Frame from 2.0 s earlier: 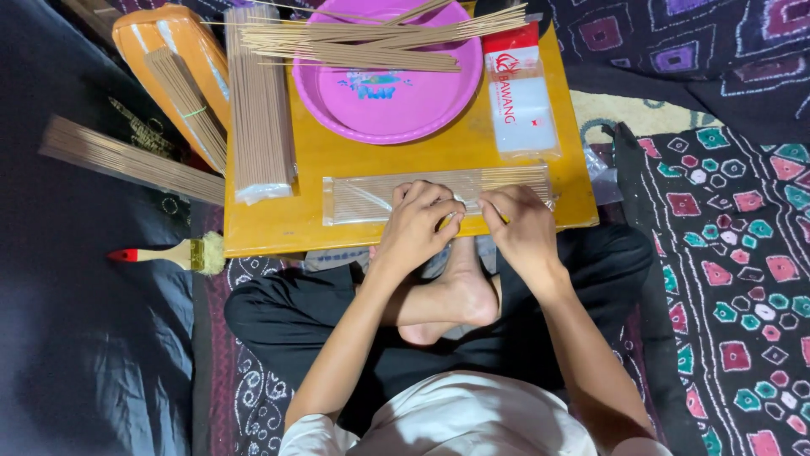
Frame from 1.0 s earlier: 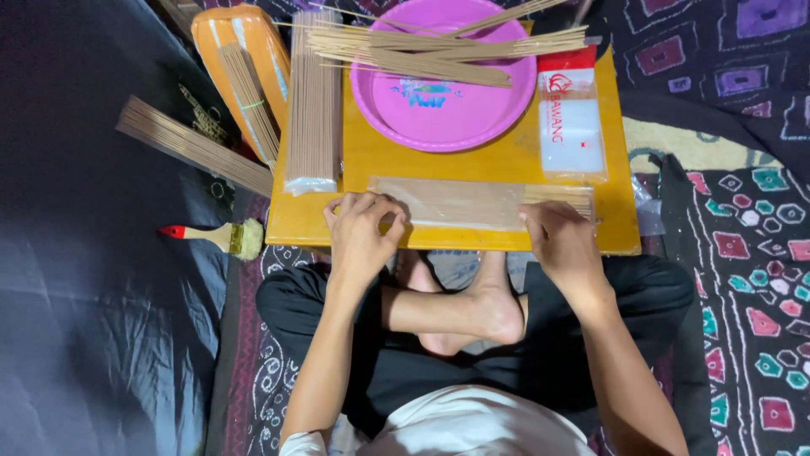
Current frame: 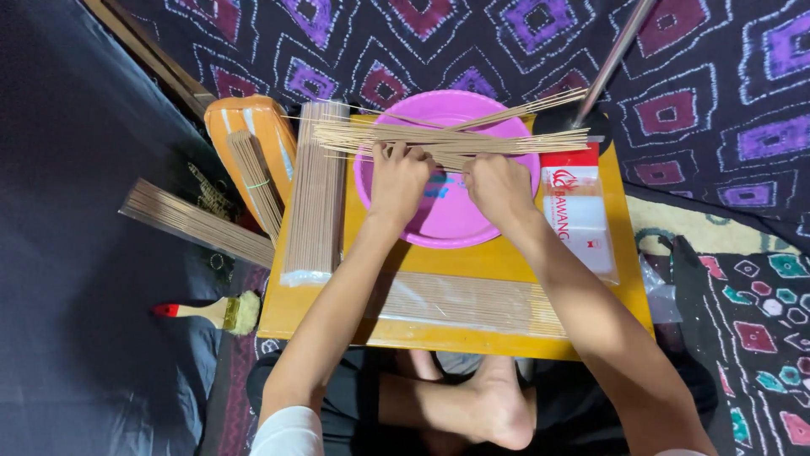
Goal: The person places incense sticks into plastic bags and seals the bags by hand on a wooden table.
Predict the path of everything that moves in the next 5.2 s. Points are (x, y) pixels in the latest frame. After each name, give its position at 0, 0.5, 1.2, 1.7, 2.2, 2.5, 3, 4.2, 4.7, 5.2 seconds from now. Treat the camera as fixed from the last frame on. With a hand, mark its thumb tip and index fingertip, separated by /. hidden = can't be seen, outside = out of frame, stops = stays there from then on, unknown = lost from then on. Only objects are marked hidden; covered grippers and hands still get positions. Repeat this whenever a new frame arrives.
single thin incense stick: hidden hidden (469, 336) (498, 410) (476, 420) (458, 424) (500, 423) (569, 424) (615, 430) (652, 451)
left hand: (423, 168)/(429, 164) (421, 164)/(429, 164) (412, 317)/(407, 304) (484, 421)/(487, 404) (511, 438)/(515, 429) (505, 435)/(511, 431) (498, 428)/(505, 420) (488, 420)/(490, 407) (490, 419)/(490, 408) (476, 414)/(480, 401)
right hand: (469, 174)/(475, 185) (475, 172)/(475, 177) (512, 351)/(503, 338) (531, 436)/(518, 412) (527, 433)/(525, 415) (531, 431)/(525, 415) (532, 433)/(522, 408) (563, 423)/(543, 413) (572, 425)/(552, 421) (608, 422)/(581, 433)

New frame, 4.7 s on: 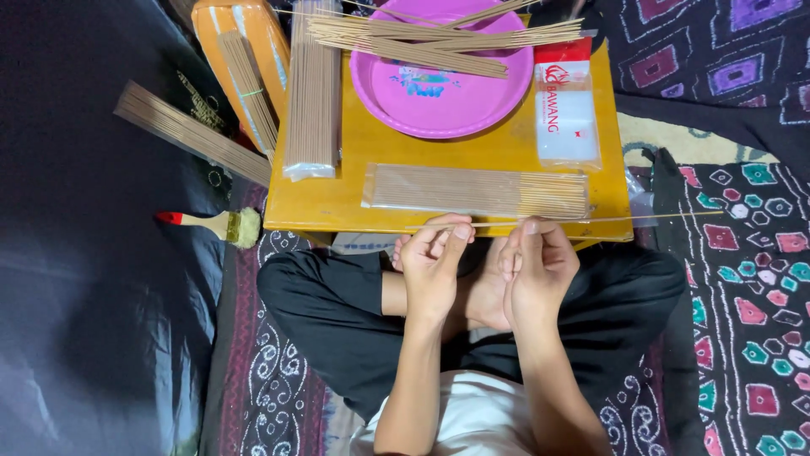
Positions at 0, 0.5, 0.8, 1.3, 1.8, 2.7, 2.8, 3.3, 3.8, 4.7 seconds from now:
single thin incense stick: (570, 220) (597, 229) (604, 224) (708, 251) (757, 261) (658, 230) (652, 230) (654, 232) (650, 232) (619, 243)
left hand: (467, 228)/(467, 221) (455, 222)/(459, 214) (446, 221)/(454, 213) (524, 240)/(532, 226) (498, 224)/(502, 214) (498, 228)/(500, 224) (499, 229)/(501, 223) (499, 228)/(503, 223) (498, 230)/(501, 225) (515, 235)/(513, 228)
right hand: (535, 224)/(519, 225) (564, 217)/(542, 231) (571, 218)/(554, 220) (721, 247)/(697, 252) (755, 250)/(723, 261) (682, 224)/(667, 225) (675, 224)/(662, 227) (665, 230)/(652, 229) (654, 229)/(645, 238) (701, 238)/(678, 242)

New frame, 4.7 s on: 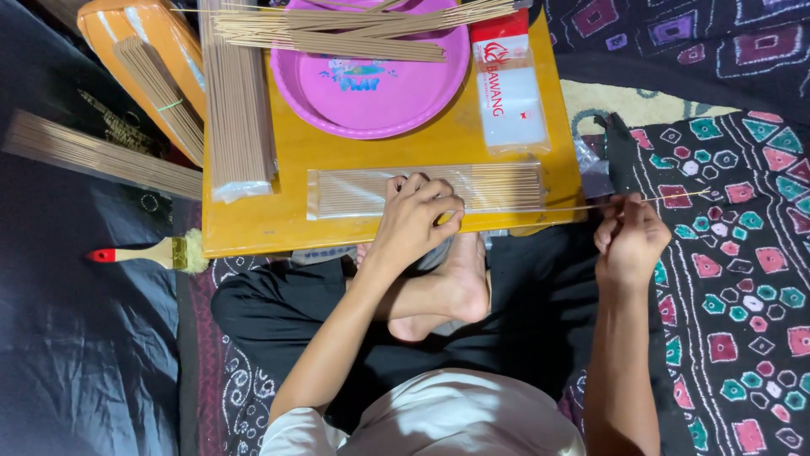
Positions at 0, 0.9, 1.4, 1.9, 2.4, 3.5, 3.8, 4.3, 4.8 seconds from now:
single thin incense stick: (563, 209) (550, 207) (543, 207) (532, 205) (503, 210) (483, 207) (476, 207) (467, 208) (455, 208)
right hand: (637, 195)/(617, 202) (641, 199)/(624, 200) (617, 198)/(600, 204) (607, 199)/(590, 200) (603, 205)/(584, 202) (595, 202)/(580, 200) (587, 200)/(572, 198) (584, 200)/(571, 198) (577, 203)/(563, 198)

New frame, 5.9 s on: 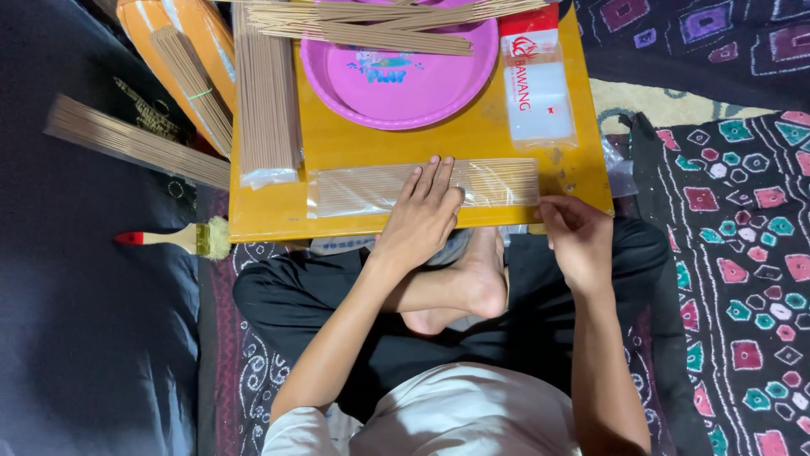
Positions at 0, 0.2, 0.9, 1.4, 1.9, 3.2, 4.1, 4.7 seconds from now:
left hand: (455, 203)/(452, 197) (456, 203)/(451, 197) (455, 203)/(451, 198) (455, 204)/(450, 199) (454, 204)/(448, 201) (364, 201)/(346, 169) (402, 200)/(386, 163) (406, 200)/(391, 163)
right hand: (545, 204)/(536, 203) (546, 208)/(542, 200) (539, 203)/(535, 202) (541, 192)/(547, 187) (479, 193)/(479, 192) (442, 195)/(468, 148) (491, 181)/(515, 147) (516, 168)/(523, 136)

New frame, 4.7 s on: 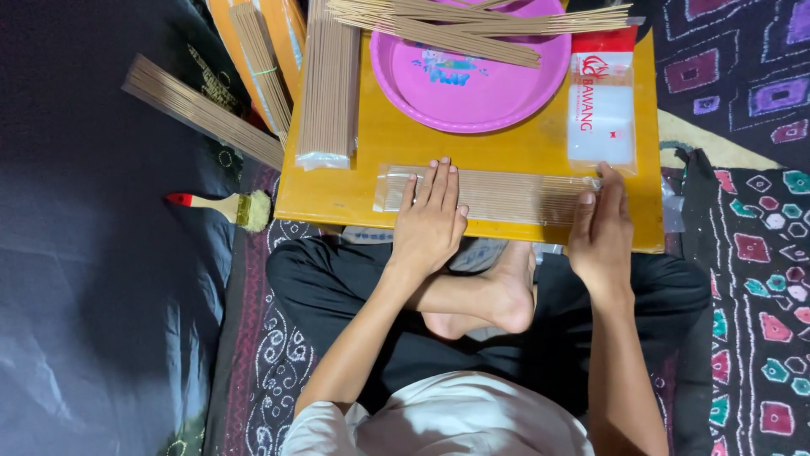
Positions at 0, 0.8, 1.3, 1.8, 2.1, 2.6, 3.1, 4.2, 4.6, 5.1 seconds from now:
right hand: (589, 192)/(600, 161) (612, 204)/(642, 173) (619, 196)/(634, 173) (601, 198)/(625, 180) (607, 201)/(637, 179) (585, 214)/(623, 187) (586, 188)/(620, 167) (585, 190)/(597, 168) (545, 200)/(557, 170) (507, 211)/(521, 172)

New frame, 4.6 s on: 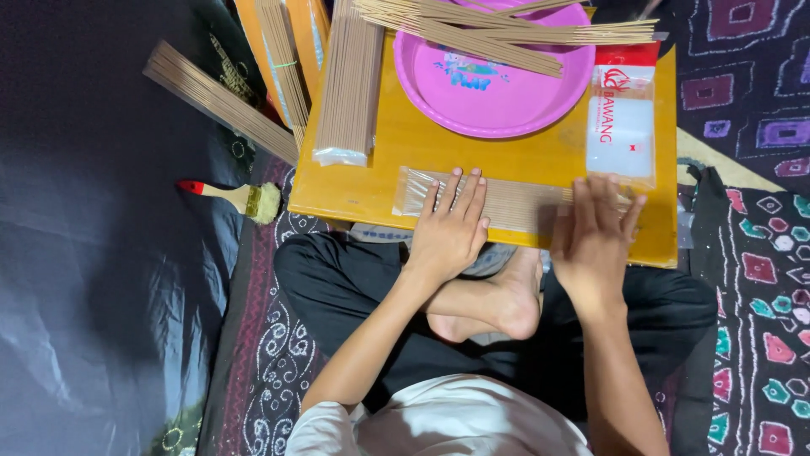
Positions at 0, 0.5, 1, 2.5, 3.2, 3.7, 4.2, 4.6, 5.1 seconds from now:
clear plastic bag of incense sticks: (511, 204) (511, 204) (511, 204) (518, 209) (506, 242) (514, 249) (515, 244) (461, 209) (325, 179)
left hand: (485, 219)/(484, 179) (465, 211)/(464, 172) (423, 206)/(415, 170) (470, 201)/(408, 211) (453, 258)/(431, 246) (432, 269)/(397, 248) (386, 289)/(388, 252) (353, 309)/(355, 273) (289, 326)/(293, 264)
right hand: (563, 210)/(576, 180) (523, 219)/(538, 181) (522, 220)/(568, 181) (530, 211)/(532, 222) (525, 244)/(532, 238) (542, 245)/(555, 255) (555, 244)/(548, 218) (480, 185)/(479, 169) (350, 125)/(336, 125)

